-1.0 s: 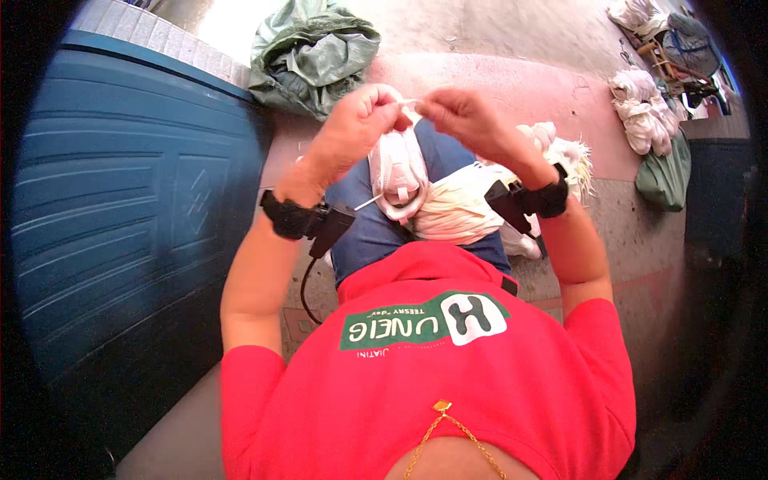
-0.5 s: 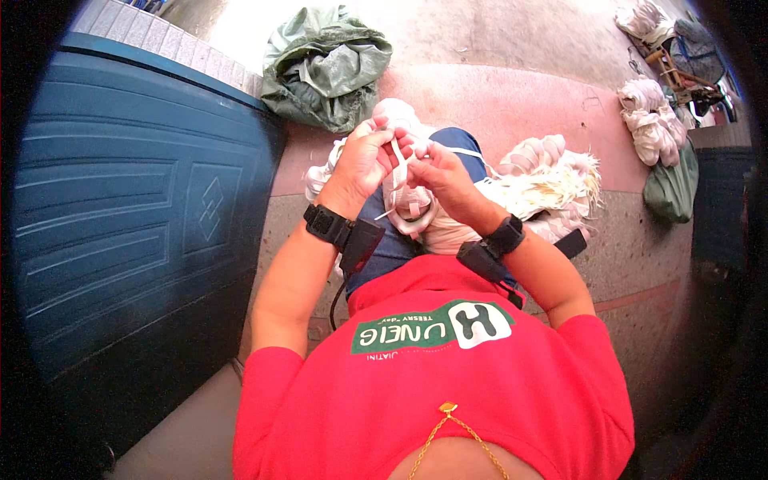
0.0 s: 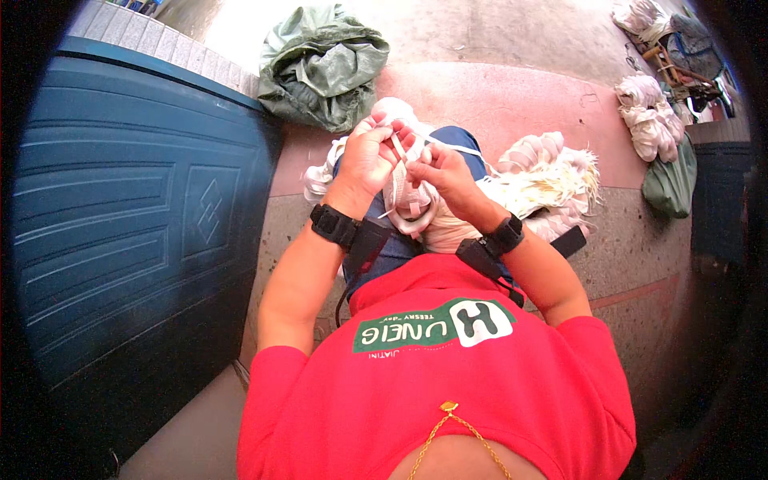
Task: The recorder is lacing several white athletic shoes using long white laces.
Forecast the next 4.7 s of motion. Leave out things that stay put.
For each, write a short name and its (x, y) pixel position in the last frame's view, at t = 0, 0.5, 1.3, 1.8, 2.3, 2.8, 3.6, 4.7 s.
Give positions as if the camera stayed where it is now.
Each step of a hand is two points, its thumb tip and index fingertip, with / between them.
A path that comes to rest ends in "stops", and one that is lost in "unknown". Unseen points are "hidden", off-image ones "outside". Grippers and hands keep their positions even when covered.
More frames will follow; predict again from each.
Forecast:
long white shoelace: (401, 154) (417, 154) (410, 149) (407, 147) (401, 145) (401, 139) (412, 149) (404, 146)
left hand: (390, 128)/(384, 114) (399, 130)/(396, 116) (403, 153)/(392, 147) (403, 152)/(392, 146) (400, 151)/(391, 147) (397, 149)/(397, 127) (353, 144)/(357, 140) (144, 192)/(150, 180)
right hand: (412, 163)/(411, 165) (442, 135)/(426, 138) (427, 150)/(426, 149) (418, 146)/(419, 148) (415, 148)/(413, 148) (410, 145)/(406, 134) (459, 163)/(457, 152) (661, 119)/(652, 103)

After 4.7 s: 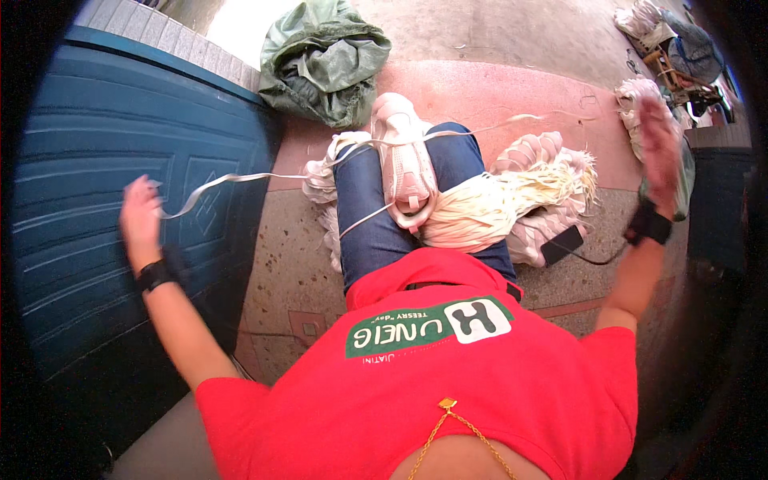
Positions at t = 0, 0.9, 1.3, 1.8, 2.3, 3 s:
left hand: (138, 188)/(144, 177) (406, 141)/(411, 142) (395, 142)/(396, 140) (379, 155)/(376, 158) (382, 149)/(378, 152) (394, 158)/(381, 153)
right hand: (657, 117)/(647, 102) (422, 144)/(422, 146) (416, 147)/(425, 148) (422, 153)/(421, 151) (422, 153)/(417, 148) (420, 161)/(419, 158)

